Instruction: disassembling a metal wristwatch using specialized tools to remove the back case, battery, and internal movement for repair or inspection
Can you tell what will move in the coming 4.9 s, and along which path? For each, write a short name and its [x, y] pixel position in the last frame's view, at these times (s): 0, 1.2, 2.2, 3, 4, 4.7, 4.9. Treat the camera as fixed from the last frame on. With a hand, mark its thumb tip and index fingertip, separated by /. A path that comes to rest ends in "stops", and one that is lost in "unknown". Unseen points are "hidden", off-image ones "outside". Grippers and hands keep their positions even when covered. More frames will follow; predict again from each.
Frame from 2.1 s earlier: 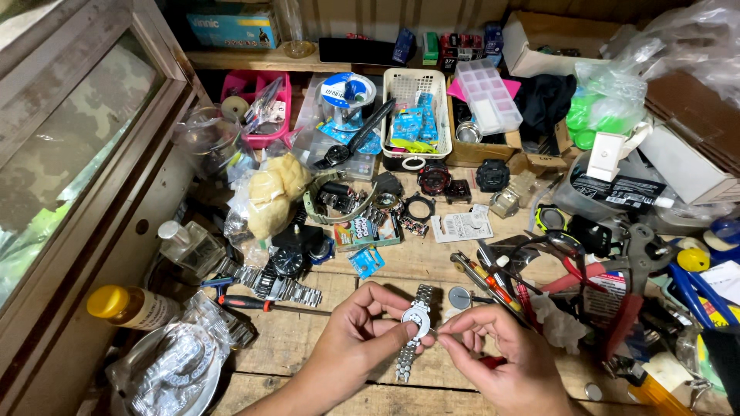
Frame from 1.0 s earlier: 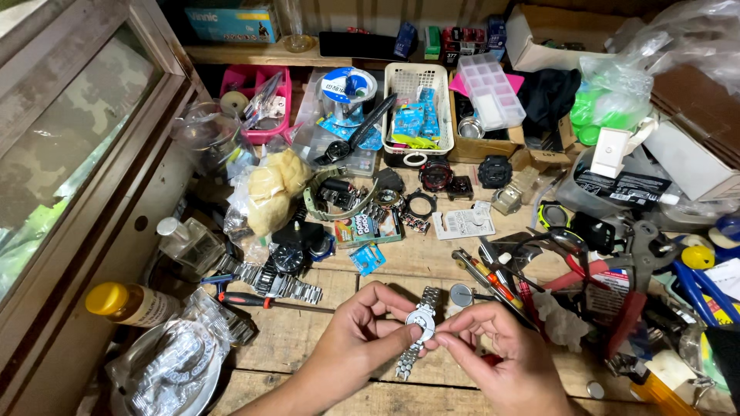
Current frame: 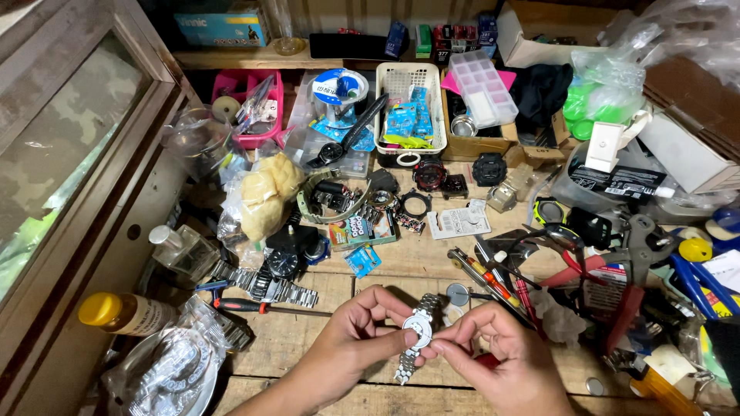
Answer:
silver metal wristwatch: [417, 332] [419, 335] [418, 333] [420, 336] [424, 345] [429, 353] [429, 353]
left hand: [414, 336]/[409, 319] [414, 341]/[411, 323] [414, 331]/[411, 326] [415, 334]/[409, 328] [418, 344]/[410, 336] [421, 355]/[409, 343] [422, 356]/[411, 344]
right hand: [441, 348]/[464, 342] [435, 354]/[470, 354] [439, 354]/[466, 356] [444, 349]/[467, 348] [443, 356]/[440, 345] [446, 364]/[447, 354] [445, 364]/[444, 354]

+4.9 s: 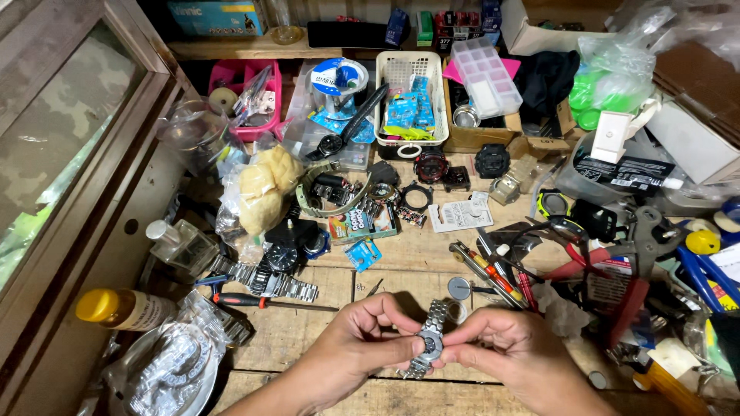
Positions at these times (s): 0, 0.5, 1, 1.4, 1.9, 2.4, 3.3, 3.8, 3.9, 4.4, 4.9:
silver metal wristwatch: [429, 344] [397, 299] [407, 305] [417, 311] [417, 319] [418, 318] [425, 322] stops
white plastic spacer ring: [459, 311] [459, 311] [456, 316] [450, 320] [438, 322] [433, 317] [426, 320] [424, 323] stops
left hand: [421, 347]/[411, 335] [398, 310]/[385, 291] [402, 317]/[389, 298] [418, 333]/[402, 304] [418, 322]/[400, 314] [412, 321]/[401, 313] [422, 333]/[407, 322] [422, 337]/[414, 308] [421, 335]/[413, 317] stops
right hand: [445, 355]/[444, 345] [477, 299]/[472, 289] [452, 330]/[454, 312] [457, 330]/[464, 326] [447, 330]/[457, 321] [445, 323]/[452, 321] [434, 327]/[450, 324] [437, 333]/[442, 323] [438, 332]/[446, 325] [434, 333]/[438, 325] [434, 332]/[436, 324]

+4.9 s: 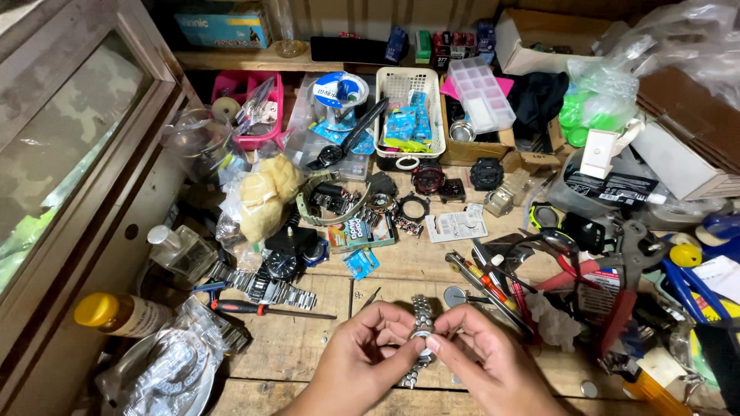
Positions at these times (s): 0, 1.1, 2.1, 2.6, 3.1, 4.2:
silver metal wristwatch: [422, 339] [407, 314] [408, 313] [411, 313] [420, 320] [426, 329]
white plastic spacer ring: [422, 337] [407, 314] [408, 313] [411, 313] [420, 320] hidden
round metal watch case back: [454, 297] [454, 297] [456, 303] [450, 313] [433, 328] [428, 330]
left hand: [421, 346]/[414, 331] [402, 317]/[401, 313] [403, 321]/[406, 308] [406, 325]/[402, 311] [421, 343]/[419, 316] [427, 350]/[428, 323]
right hand: [432, 344]/[435, 336] [456, 323]/[456, 317] [453, 318]/[452, 293] [458, 317]/[453, 306] [446, 332]/[440, 315] [446, 329]/[445, 330]

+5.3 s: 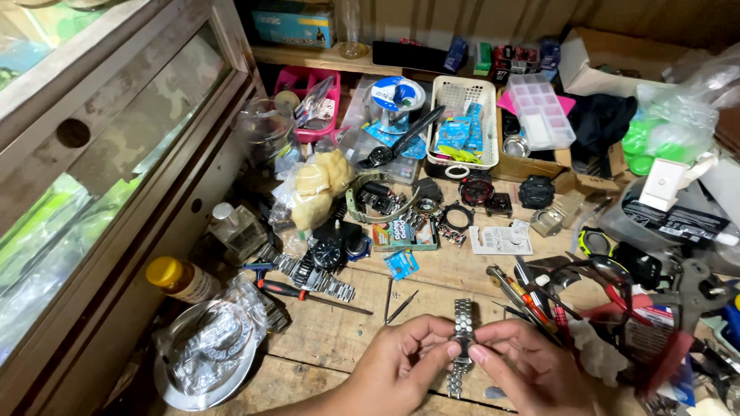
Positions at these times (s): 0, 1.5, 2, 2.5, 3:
silver metal wristwatch: [462, 349] [468, 367] [474, 356] [489, 356] [480, 341]
left hand: [456, 350]/[460, 341] [468, 365]/[463, 356] [470, 362]/[453, 363] [472, 352]/[462, 348] [474, 338]/[468, 335]
right hand: [471, 356]/[471, 342] [476, 356]/[468, 352] [483, 361]/[480, 330] [501, 362]/[493, 351] [497, 351]/[492, 342]

